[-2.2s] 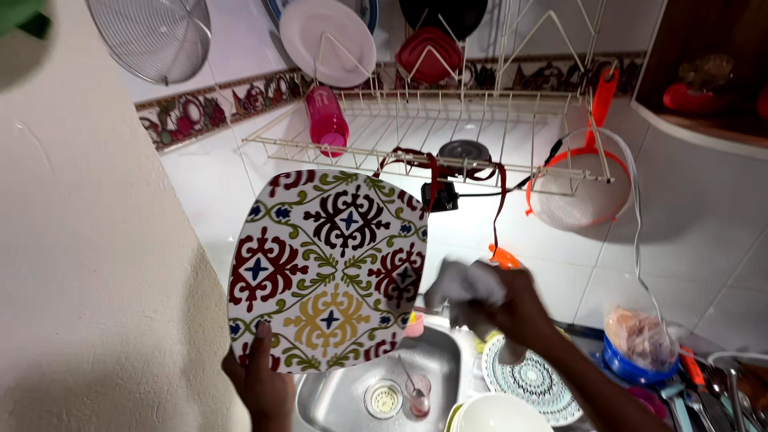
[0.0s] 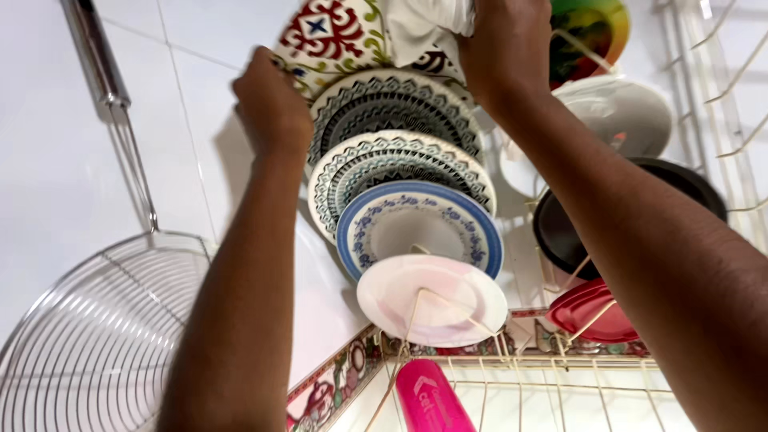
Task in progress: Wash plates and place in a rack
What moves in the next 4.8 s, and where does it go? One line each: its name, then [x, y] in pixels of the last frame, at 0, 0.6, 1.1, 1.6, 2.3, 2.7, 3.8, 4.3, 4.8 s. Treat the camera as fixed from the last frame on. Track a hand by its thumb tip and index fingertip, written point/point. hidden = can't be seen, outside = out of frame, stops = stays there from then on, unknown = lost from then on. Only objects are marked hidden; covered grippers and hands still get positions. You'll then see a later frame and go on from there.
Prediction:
square floral patterned plate: [372, 42] [361, 59] [382, 60] [389, 74] hidden hidden hidden hidden hidden
white dish cloth: hidden [428, 48] [434, 45] outside hidden hidden hidden hidden hidden
left hand: [269, 64]/[276, 61] [324, 113]/[279, 96] [321, 118]/[287, 106] [392, 142]/[374, 105] unknown

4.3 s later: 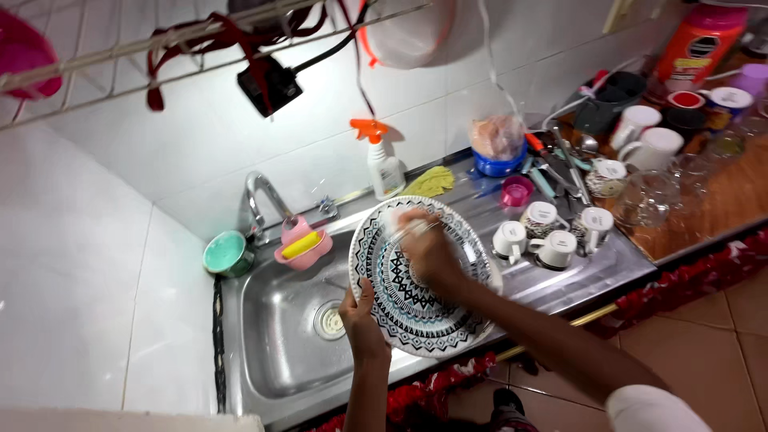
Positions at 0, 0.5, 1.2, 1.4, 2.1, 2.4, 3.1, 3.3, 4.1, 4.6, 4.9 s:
white dish cloth: [402, 223] [397, 227] [404, 272] [383, 238] [417, 145] [519, 252] [427, 257] [401, 246] [434, 152] [371, 219] [384, 314]
round black and teal patterned plate: [420, 277] [425, 266] [412, 240] [418, 245] [428, 236] [401, 219] [388, 269] [349, 288] [359, 236] [383, 262] [371, 252]
left hand: [360, 283]/[369, 278] [370, 271]/[385, 269] [356, 259]/[368, 254] [364, 264]/[377, 258] [378, 253]/[375, 236] [354, 254]/[345, 248] [407, 309]/[407, 303] [362, 307]/[354, 296] [298, 284]/[291, 277] [305, 299]/[309, 287] [301, 284]/[299, 272]
right hand: [413, 255]/[411, 231] [414, 254]/[403, 218] [405, 285]/[383, 251] [398, 263]/[377, 234] [414, 172]/[401, 153] [454, 216]/[439, 201] [403, 201]/[385, 186] [422, 267]/[393, 234] [419, 176]/[422, 151] [396, 242]/[365, 235] [388, 333]/[362, 320]

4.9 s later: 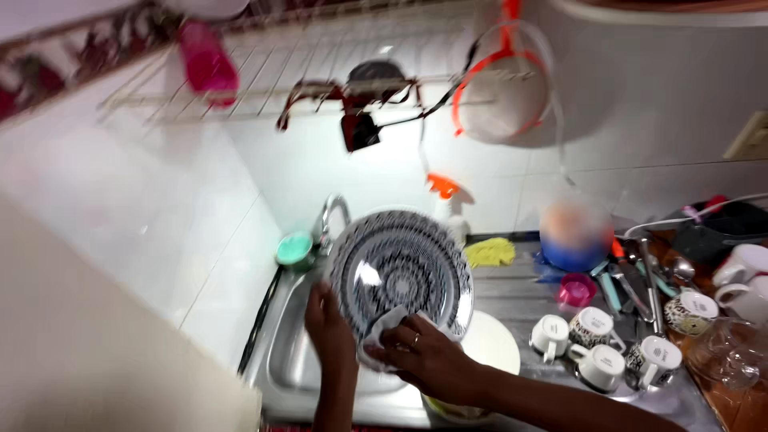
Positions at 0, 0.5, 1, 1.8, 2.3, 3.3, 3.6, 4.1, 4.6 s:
white dish cloth: [382, 336] [395, 283] [477, 335] hidden hidden hidden hidden hidden hidden
round black and teal patterned plate: [401, 286] [439, 282] [443, 264] [348, 267] outside outside outside outside outside
left hand: [332, 287]/[335, 278] [360, 278]/[372, 276] [385, 271]/[384, 262] [236, 280]/[238, 260] outside outside outside outside outside
right hand: [379, 354]/[362, 332] [385, 309]/[383, 296] [471, 278]/[470, 278] [390, 218]/[392, 211] outside outside outside outside outside

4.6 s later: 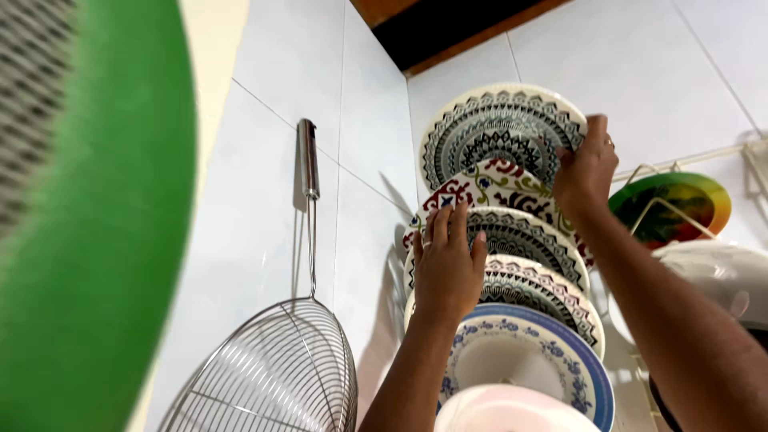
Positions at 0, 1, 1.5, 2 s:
round black and teal patterned plate: [502, 160] [498, 163] [482, 169] [485, 160]
right hand: [565, 145]/[585, 123] [553, 154]/[580, 131] [541, 163]/[534, 130] [565, 202]/[546, 177]

